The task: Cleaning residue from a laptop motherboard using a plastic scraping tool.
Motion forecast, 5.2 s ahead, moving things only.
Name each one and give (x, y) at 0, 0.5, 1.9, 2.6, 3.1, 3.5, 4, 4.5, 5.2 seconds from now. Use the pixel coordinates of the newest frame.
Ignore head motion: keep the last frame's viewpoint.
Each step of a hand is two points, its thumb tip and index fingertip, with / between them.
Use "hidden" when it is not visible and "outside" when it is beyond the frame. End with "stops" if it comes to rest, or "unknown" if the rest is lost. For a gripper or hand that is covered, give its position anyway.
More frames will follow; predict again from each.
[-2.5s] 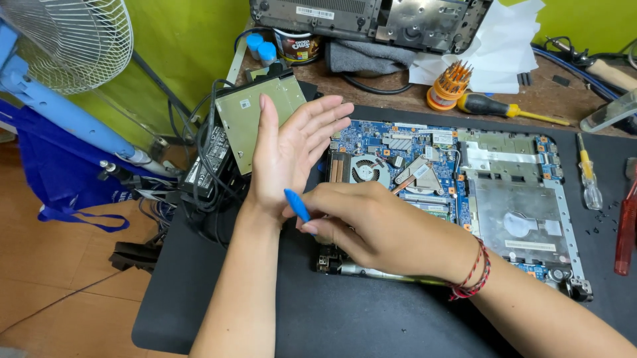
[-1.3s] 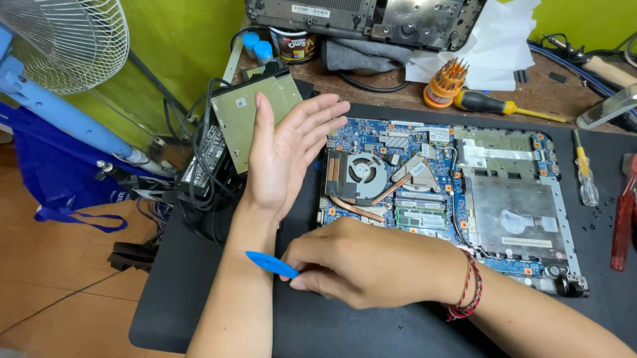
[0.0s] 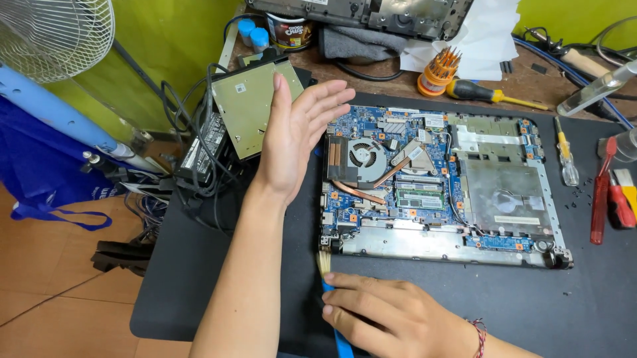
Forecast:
small blue-handled brush: (333, 310) (337, 313) (377, 222) (361, 203) (361, 209) (352, 225) (346, 237) (364, 218) (354, 231)
right hand: (338, 321)/(331, 312) (338, 318)/(338, 313) (366, 232)/(365, 228) (352, 215)/(352, 215) (352, 221)/(357, 225) (343, 238)/(349, 244) (338, 251)/(353, 253) (351, 235)/(351, 234) (342, 245)/(339, 244)

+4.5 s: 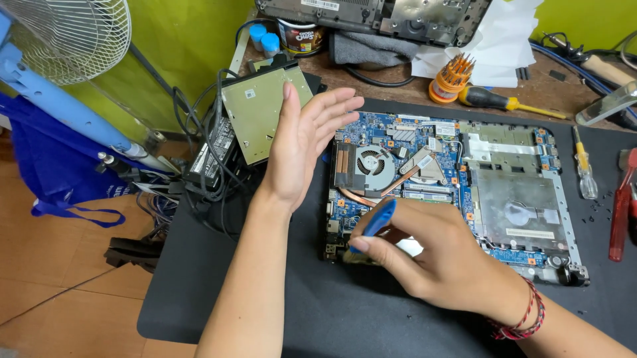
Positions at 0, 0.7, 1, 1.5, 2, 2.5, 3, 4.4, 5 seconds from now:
small blue-handled brush: (372, 227) (362, 239) (373, 235) (356, 249) (368, 236) (370, 232) (367, 241) (465, 42) (449, 56)
left hand: (286, 88)/(358, 93) (285, 91)/(358, 92) (284, 91)/(357, 93) (285, 91)/(358, 93) (284, 92)/(357, 94) (284, 91)/(357, 93) (284, 90)/(356, 92) (359, 73)/(368, 84) (370, 73)/(378, 84)
right hand: (359, 243)/(359, 242) (350, 253)/(346, 251) (361, 246)/(341, 231) (350, 258)/(323, 235) (360, 248)/(334, 218) (359, 251)/(336, 230) (355, 260)/(343, 255) (454, 51)/(450, 55) (437, 66)/(434, 70)

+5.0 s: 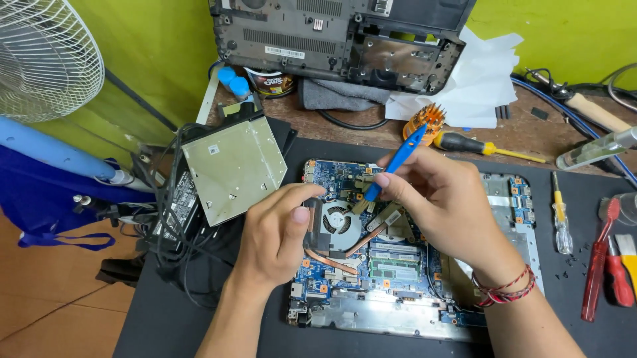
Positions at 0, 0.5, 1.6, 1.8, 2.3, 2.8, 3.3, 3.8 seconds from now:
small blue-handled brush: (392, 167) (364, 193) (344, 209) (366, 192) (365, 190) (349, 209) (354, 211) (363, 202)
left hand: (299, 211)/(323, 189) (297, 218)/(320, 196) (293, 223)/(317, 199) stops
right hand: (379, 179)/(379, 177) (352, 211)/(354, 206) (335, 222)/(337, 222) (354, 203)/(358, 207) (353, 204)/(357, 201) (336, 224)/(351, 230) (344, 223)/(345, 220) (349, 215)/(350, 211)

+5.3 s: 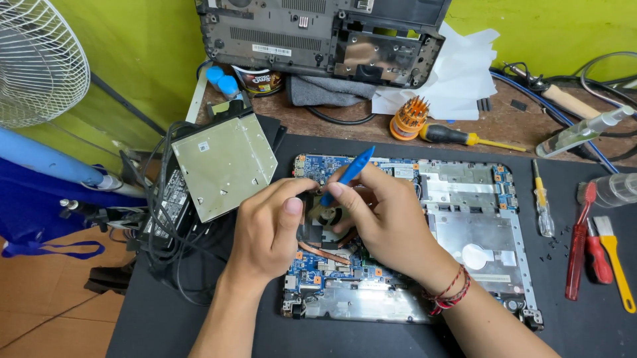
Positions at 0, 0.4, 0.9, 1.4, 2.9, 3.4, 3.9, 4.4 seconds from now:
small blue-handled brush: (343, 180) (347, 176) (346, 177) (357, 168) (373, 160) (359, 170) (356, 173) (353, 172)
left hand: (293, 200)/(315, 181) (292, 201)/(316, 184) (292, 203)/(314, 184) (292, 201)/(317, 184) (318, 224)/(331, 215) (319, 232)/(330, 213) (320, 233)/(331, 214) (317, 222)/(303, 248)
right hand: (333, 190)/(332, 193) (335, 188)/(332, 190) (334, 188)/(332, 190) (343, 177)/(338, 175) (360, 170)/(356, 170) (349, 180)/(345, 181) (346, 184)/(341, 183) (343, 184)/(340, 185)

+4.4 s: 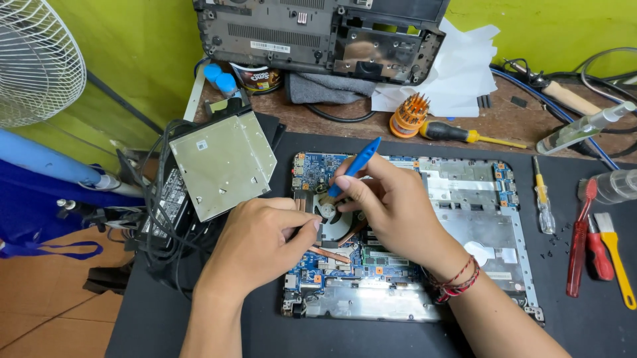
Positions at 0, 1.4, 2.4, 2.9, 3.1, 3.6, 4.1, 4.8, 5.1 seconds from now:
small blue-handled brush: (352, 170) (356, 167) (335, 168) (338, 187) (333, 197) (335, 191) (329, 195) (375, 170) (357, 172)
left hand: (316, 220)/(302, 247) (313, 223)/(323, 228) (314, 226)/(324, 222) stops
right hand: (342, 182)/(339, 183) (343, 178)/(337, 175) (334, 195)/(324, 187) (324, 196)/(321, 195) (324, 199)/(321, 201) (330, 198)/(330, 200) (325, 199)/(321, 200) (345, 196)/(336, 187) (343, 200)/(336, 191)

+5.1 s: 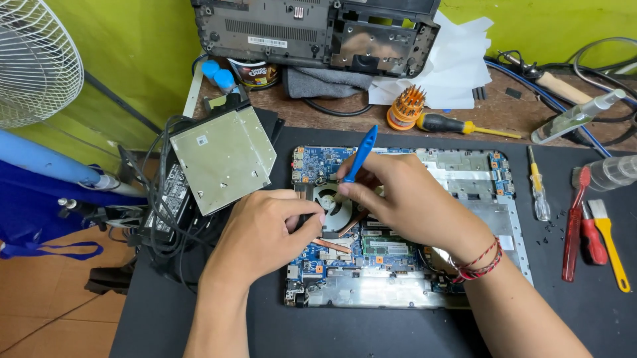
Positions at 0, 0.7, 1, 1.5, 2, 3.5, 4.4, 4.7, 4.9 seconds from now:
small blue-handled brush: (357, 162) (350, 185) (345, 196) (345, 188) (331, 199) (349, 187) (351, 179) (357, 171) (348, 176)
left hand: (317, 216)/(327, 212) (318, 215)/(323, 219) (319, 216)/(322, 221) (319, 214)/(324, 221) (319, 215)/(319, 223) (317, 217)/(325, 220) stops
right hand: (344, 189)/(337, 181) (339, 194)/(339, 199) (343, 202)/(340, 209) (336, 196)/(336, 201) (333, 211)/(328, 214) (340, 196)/(334, 186) (338, 194)/(334, 196) (342, 185)/(339, 190) (336, 196)/(331, 202)

